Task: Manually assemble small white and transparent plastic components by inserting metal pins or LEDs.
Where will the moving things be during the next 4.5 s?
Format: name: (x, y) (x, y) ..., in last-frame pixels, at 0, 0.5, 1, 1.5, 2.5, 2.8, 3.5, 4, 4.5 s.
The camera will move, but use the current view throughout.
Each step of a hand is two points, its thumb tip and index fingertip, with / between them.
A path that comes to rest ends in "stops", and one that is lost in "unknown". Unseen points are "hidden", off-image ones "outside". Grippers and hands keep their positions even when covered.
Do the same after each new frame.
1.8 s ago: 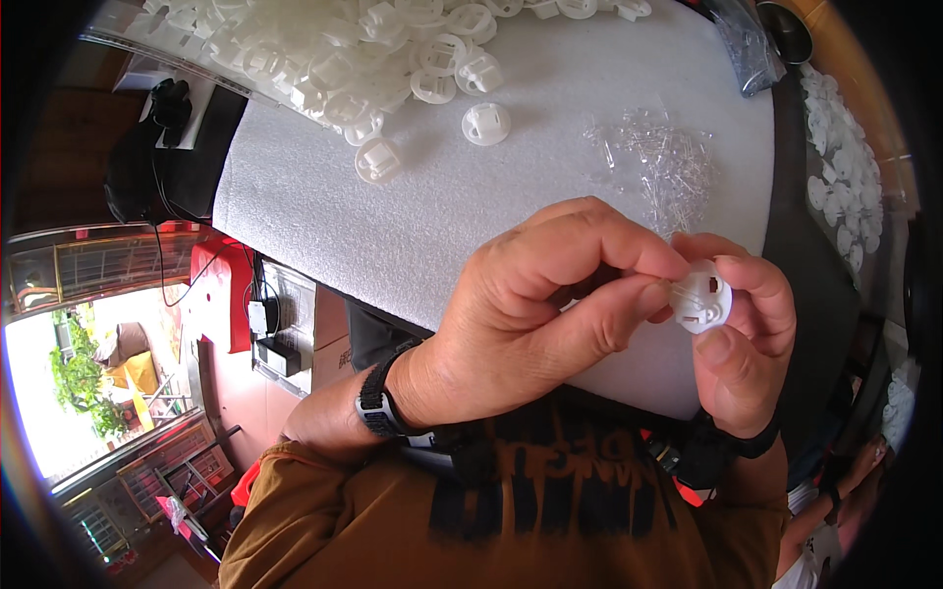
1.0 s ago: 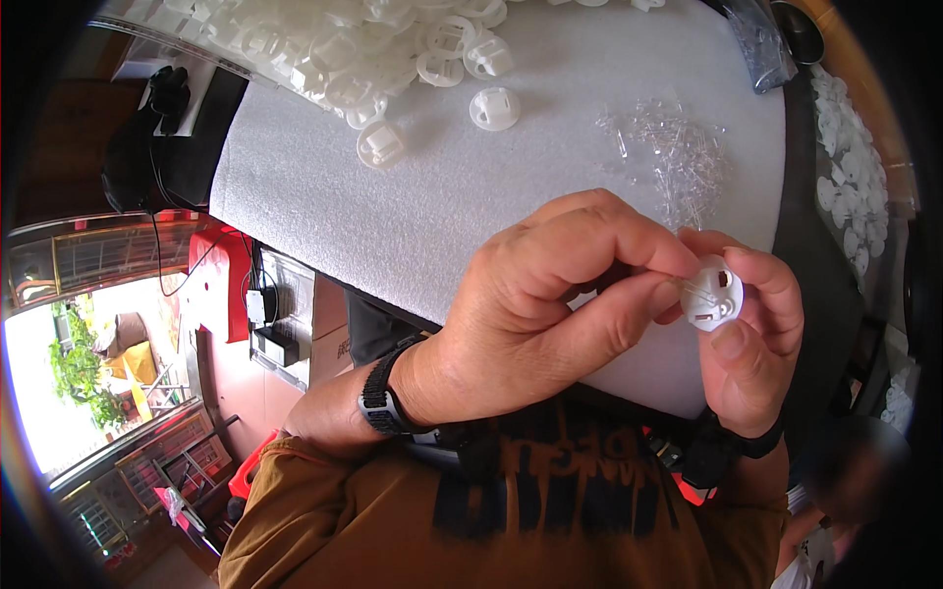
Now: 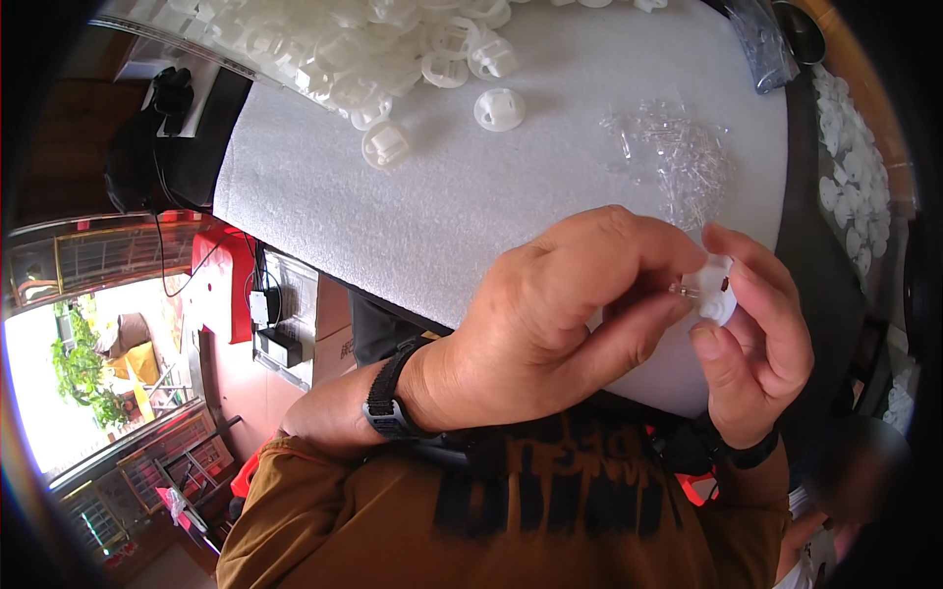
round white plastic housing: (712, 289) (698, 295) (689, 309) (679, 306) hidden hidden hidden hidden hidden
clear LED with wire leads: (687, 292) (675, 298) (664, 302) (653, 306) hidden hidden hidden hidden hidden
round white plastic housing: (500, 109) (500, 109) (500, 109) (500, 109) hidden hidden (657, 322) (735, 244) (735, 260)
left hand: (671, 317)/(685, 290) (646, 309)/(653, 283) (637, 311)/(655, 300) (625, 317)/(634, 294) (502, 151)/(505, 108) (507, 151)/(506, 111) (654, 346)/(709, 268) (606, 208)/(625, 176) (612, 182)/(620, 172)
right hand: (697, 341)/(730, 273) (690, 350)/(715, 274) (679, 361)/(699, 288) (664, 351)/(693, 278) unknown

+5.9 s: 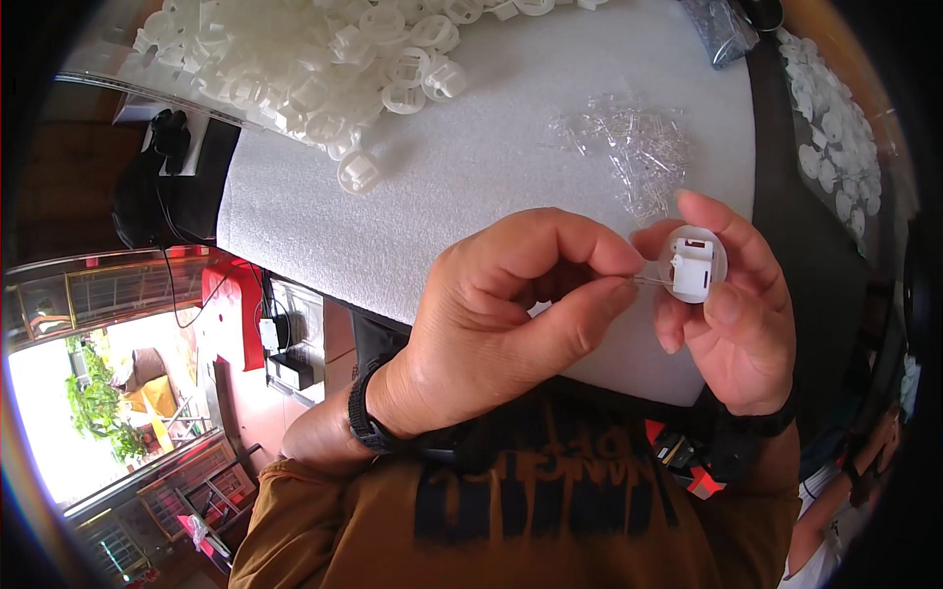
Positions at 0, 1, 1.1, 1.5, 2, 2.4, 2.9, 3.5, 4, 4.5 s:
round white plastic housing: (693, 265) (688, 280) (693, 280) (695, 292) (700, 297) (703, 301) (687, 302) (671, 298) (689, 278) (686, 282)
clear LED with wire leads: (648, 278) (646, 293) (653, 293) (672, 297) (671, 300) (668, 311) (674, 300) (655, 299) (666, 294) (666, 295)
left hand: (607, 297)/(616, 269) (604, 306)/(615, 280) (609, 303)/(620, 277) (622, 307)/(637, 283) (619, 312)/(632, 287) (626, 323)/(638, 302) (637, 325)/(642, 290) (626, 312)/(631, 281) (617, 315)/(622, 290) (623, 306)/(631, 281)
right hand: (725, 288)/(675, 186) (741, 296)/(723, 253) (737, 305)/(730, 258) (719, 333)/(742, 279) (708, 341)/(736, 315) (692, 347)/(715, 339) (687, 339)/(710, 308) (692, 348)/(679, 244) (724, 357)/(717, 240) (714, 333)/(709, 232)

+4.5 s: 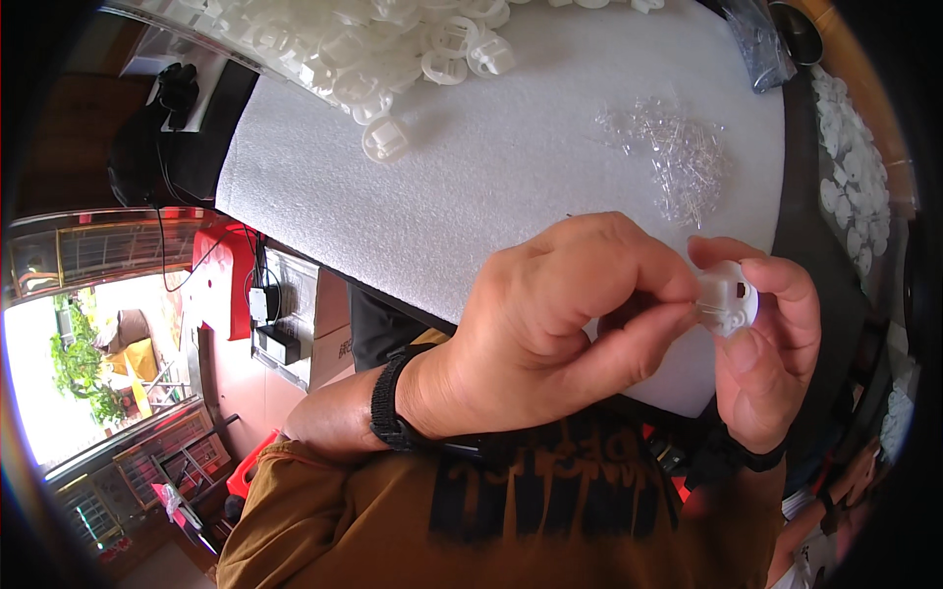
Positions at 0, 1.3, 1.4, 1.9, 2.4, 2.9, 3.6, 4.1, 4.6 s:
clear LED with wire leads: (707, 308) (700, 311) (699, 312) (696, 316) (692, 309) (698, 308) hidden hidden (692, 293)
right hand: (745, 350)/(751, 252) (721, 355)/(752, 287) (722, 354)/(751, 289) (718, 350)/(735, 280) (726, 337)/(730, 253) (734, 343)/(739, 253) (731, 339)/(740, 253) (711, 344)/(731, 269) (740, 336)/(748, 244)

